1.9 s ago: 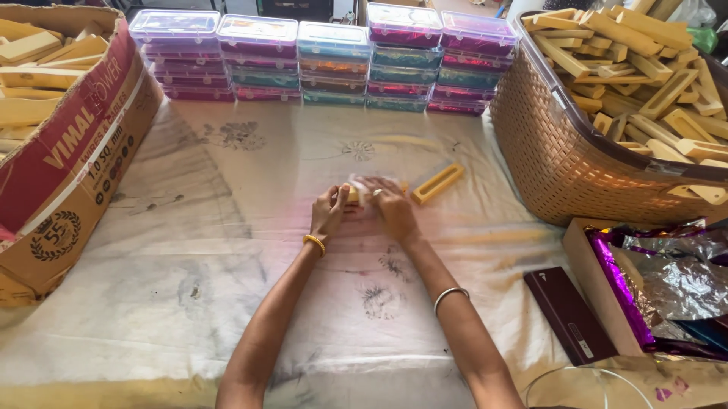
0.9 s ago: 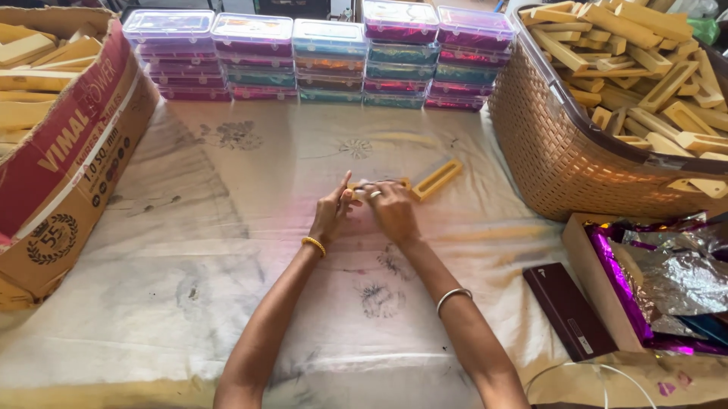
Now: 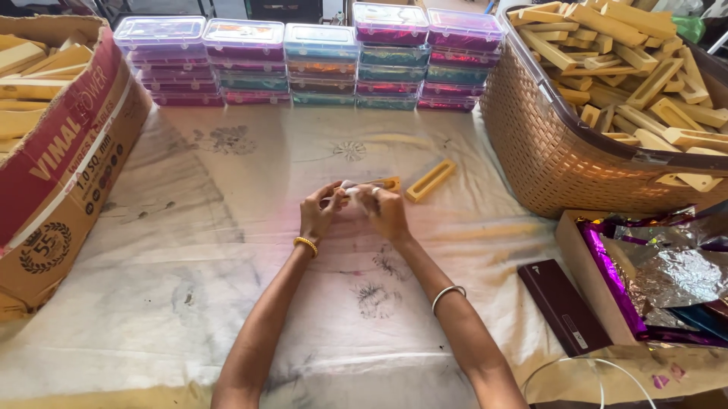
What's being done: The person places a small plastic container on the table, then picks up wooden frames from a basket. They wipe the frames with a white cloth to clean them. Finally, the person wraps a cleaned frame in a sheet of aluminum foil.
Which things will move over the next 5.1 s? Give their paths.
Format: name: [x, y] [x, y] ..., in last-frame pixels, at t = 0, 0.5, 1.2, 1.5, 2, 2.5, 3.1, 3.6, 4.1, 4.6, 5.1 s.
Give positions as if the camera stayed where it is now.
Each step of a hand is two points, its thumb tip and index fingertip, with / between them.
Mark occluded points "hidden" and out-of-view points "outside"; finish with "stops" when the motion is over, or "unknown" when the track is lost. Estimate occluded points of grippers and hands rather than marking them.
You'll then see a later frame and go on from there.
slotted wooden frame: [370, 189] [372, 191] [371, 189] [371, 188] [372, 189] [372, 188] [375, 194] [371, 202] [382, 201] [385, 203] [371, 179]
white cloth: [357, 194] [347, 184] [351, 180] [365, 180] [351, 183] [383, 187] [382, 192] [365, 194] [397, 183] [401, 187] [394, 186]
left hand: [342, 190]/[340, 180] [345, 196]/[334, 172] [349, 196]/[336, 174] [350, 196]/[334, 166] [347, 197]/[342, 177] [348, 196]/[345, 186] [345, 202]/[346, 190] [342, 204]/[351, 176] [361, 214]/[373, 191] [366, 216]/[374, 197] [364, 198]/[358, 186]
right hand: [360, 192]/[358, 187] [361, 193]/[349, 179] [366, 193]/[358, 179] [379, 190]/[369, 177] [355, 198]/[351, 177] [391, 187]/[385, 173] [387, 185]/[384, 179] [364, 196]/[361, 186] [407, 176]/[400, 178] [415, 173]/[406, 180] [403, 178]/[386, 178]

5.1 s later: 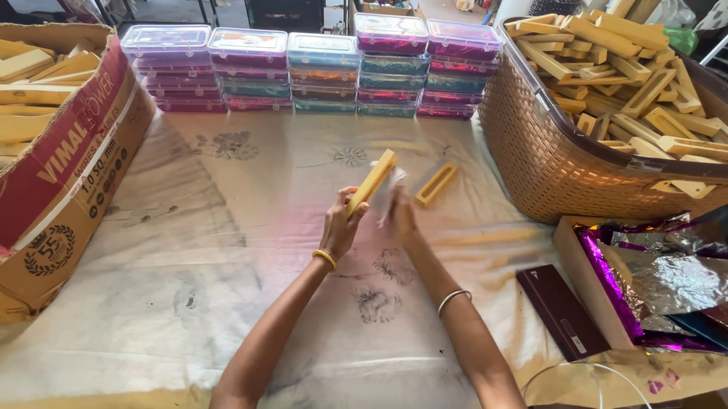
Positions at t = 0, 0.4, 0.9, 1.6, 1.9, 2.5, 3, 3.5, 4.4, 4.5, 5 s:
slotted wooden frame: [371, 184] [383, 191] [362, 182] [356, 178] [390, 200] [373, 175] [392, 179] [358, 191] [369, 201] stops
white cloth: [392, 191] [381, 188] [356, 207] [351, 204] [401, 182] [365, 205] [385, 189] [364, 191] [353, 200] stops
left hand: [364, 202]/[357, 190] [370, 210]/[368, 204] [351, 202]/[352, 200] [343, 197]/[349, 197] [380, 229]/[372, 220] [361, 209]/[355, 200] [364, 211]/[362, 205] [336, 198]/[331, 168] [344, 203]/[346, 198] [345, 204]/[346, 199] [341, 199]/[344, 197]
right hand: [401, 183]/[385, 183] [399, 182]/[386, 180] [361, 201]/[354, 197] [353, 202]/[350, 194] [411, 182]/[402, 182] [372, 195]/[368, 195] [405, 182]/[401, 174] [367, 200]/[371, 184] [353, 209]/[357, 191] [356, 210]/[361, 192] [359, 209]/[363, 194]

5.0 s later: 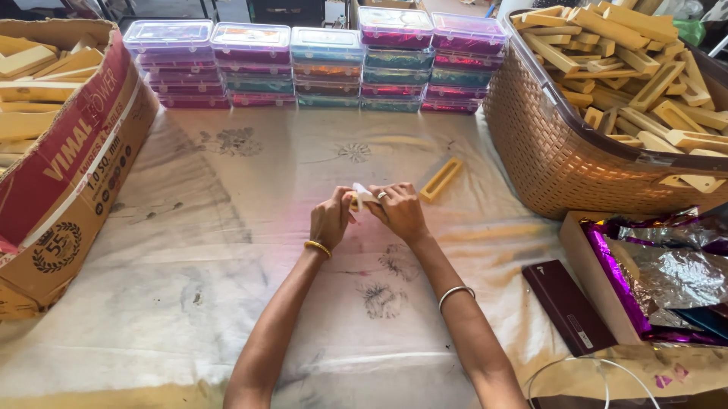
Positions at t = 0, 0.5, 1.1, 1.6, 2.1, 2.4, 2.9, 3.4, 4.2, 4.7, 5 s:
slotted wooden frame: [374, 198] [370, 193] [370, 196] [364, 196] [369, 191] [375, 198] [361, 175] [380, 192] [354, 167] [388, 176] [395, 184]
white cloth: [363, 195] [387, 190] [352, 193] [385, 193] [400, 182] [398, 184] [399, 176] [384, 178] [347, 188] [385, 185] [412, 174]
left hand: [348, 193]/[351, 191] [339, 189]/[344, 189] [346, 196]/[333, 171] [354, 199]/[347, 189] [360, 196]/[352, 185] [371, 206]/[356, 192] [351, 189]/[359, 194] [369, 213]/[362, 205] [345, 193]/[341, 180] [367, 207]/[366, 183] [379, 218]/[378, 188]
right hand: [366, 204]/[370, 189] [391, 192]/[396, 177] [353, 200]/[345, 183] [386, 192]/[387, 189] [416, 173]/[399, 181] [410, 177]/[401, 177] [428, 180]/[402, 173] [395, 178]/[387, 168] [358, 196]/[354, 169] [384, 185]/[400, 169] [412, 178]/[418, 166]

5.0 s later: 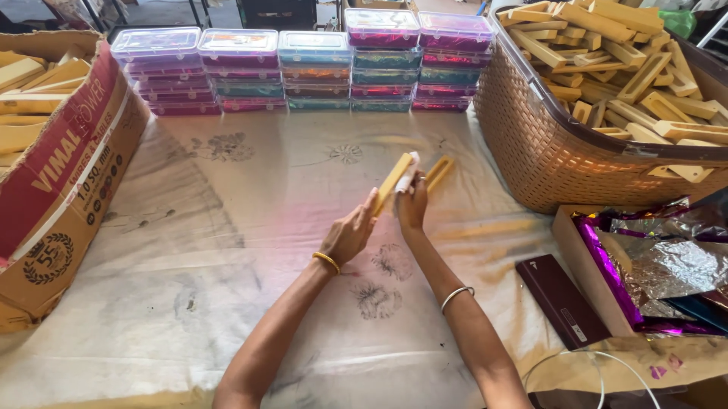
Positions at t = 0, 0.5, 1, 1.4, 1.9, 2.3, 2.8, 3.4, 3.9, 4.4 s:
slotted wooden frame: [390, 185] [381, 186] [366, 177] [389, 189] [353, 191] [372, 194] [374, 194] [371, 195] [358, 199] [365, 202]
white cloth: [407, 175] [387, 188] [368, 196] [394, 181] [361, 191] [354, 188] [380, 194] [351, 189] [386, 179] [378, 185]
left hand: [376, 219]/[373, 189] [363, 214]/[362, 188] [368, 215]/[355, 182] [380, 228]/[375, 196] [334, 190]/[320, 167] [352, 201]/[350, 181] [353, 200]/[345, 178] [352, 200]/[344, 181] [347, 196]/[345, 192] [353, 200]/[351, 200]
right hand: [407, 178]/[413, 166] [394, 184]/[388, 188] [369, 198]/[368, 188] [409, 180]/[402, 180] [374, 202]/[369, 184] [363, 201]/[362, 181] [383, 197]/[382, 184] [363, 201]/[359, 185] [398, 194]/[393, 194] [387, 182]/[385, 179]

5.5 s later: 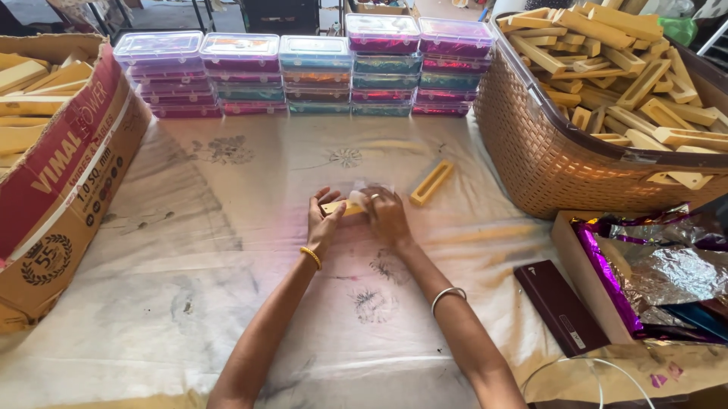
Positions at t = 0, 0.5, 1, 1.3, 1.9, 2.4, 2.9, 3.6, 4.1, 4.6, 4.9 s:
slotted wooden frame: [355, 206] [366, 206] [371, 203] [364, 203] [350, 193] [363, 191] [338, 197] [347, 199] [369, 196] [379, 221] [371, 211]
white cloth: [362, 195] [360, 200] [349, 200] [349, 199] [378, 184] [391, 185] [373, 190] [386, 178] [379, 177] [388, 198] [390, 194]
left hand: [343, 203]/[328, 187] [324, 192]/[325, 187] [337, 197]/[346, 200] [328, 190]/[343, 200] [318, 188]/[327, 183] [332, 188]/[332, 174] [329, 197]/[338, 195] [336, 196]/[353, 202] [371, 214]/[368, 202] [382, 238]/[377, 208] [370, 226]/[361, 204]
right hand: [365, 197]/[364, 193] [359, 217]/[350, 194] [346, 227]/[348, 191] [359, 212]/[350, 189] [386, 189]/[383, 177] [408, 181]/[391, 190] [388, 189]/[376, 196] [405, 187]/[394, 183] [368, 196]/[388, 164] [401, 182]/[398, 200] [402, 182]/[398, 197]

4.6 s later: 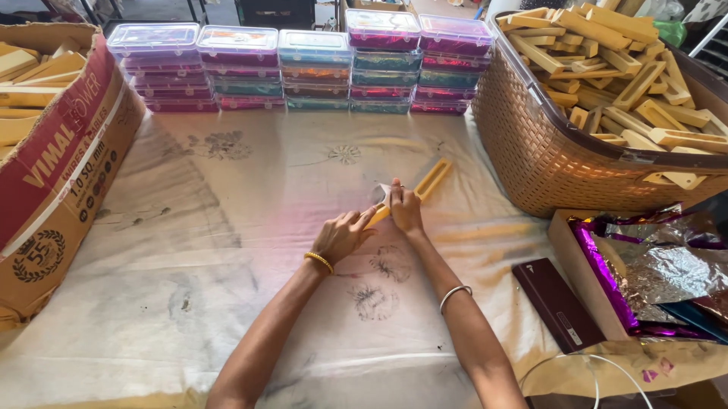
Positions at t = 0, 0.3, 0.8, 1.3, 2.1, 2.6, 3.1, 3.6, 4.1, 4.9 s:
slotted wooden frame: [374, 217] [367, 207] [362, 207] [361, 205] [366, 201] [363, 203] [365, 201] [370, 205] [367, 200] [370, 199]
white cloth: [383, 194] [386, 190] [380, 193] [372, 204] [364, 205] [378, 199] [370, 191] [368, 194] [337, 185] [353, 192]
left hand: [377, 235]/[373, 204] [366, 222]/[357, 200] [356, 220]/[340, 189] [353, 218]/[343, 200] [353, 221]/[350, 201] [351, 221]/[351, 201] [351, 219]/[341, 187] [351, 220]/[341, 186] [337, 197]/[335, 185] [355, 209]/[345, 177]
right hand: [397, 178]/[393, 197] [398, 179]/[394, 193] [362, 197]/[372, 198] [371, 208]/[367, 202] [358, 203]/[365, 197] [365, 200]/[374, 195] [369, 204]/[369, 191] [371, 196]/[371, 195] [345, 202]/[342, 185] [364, 203]/[358, 191]

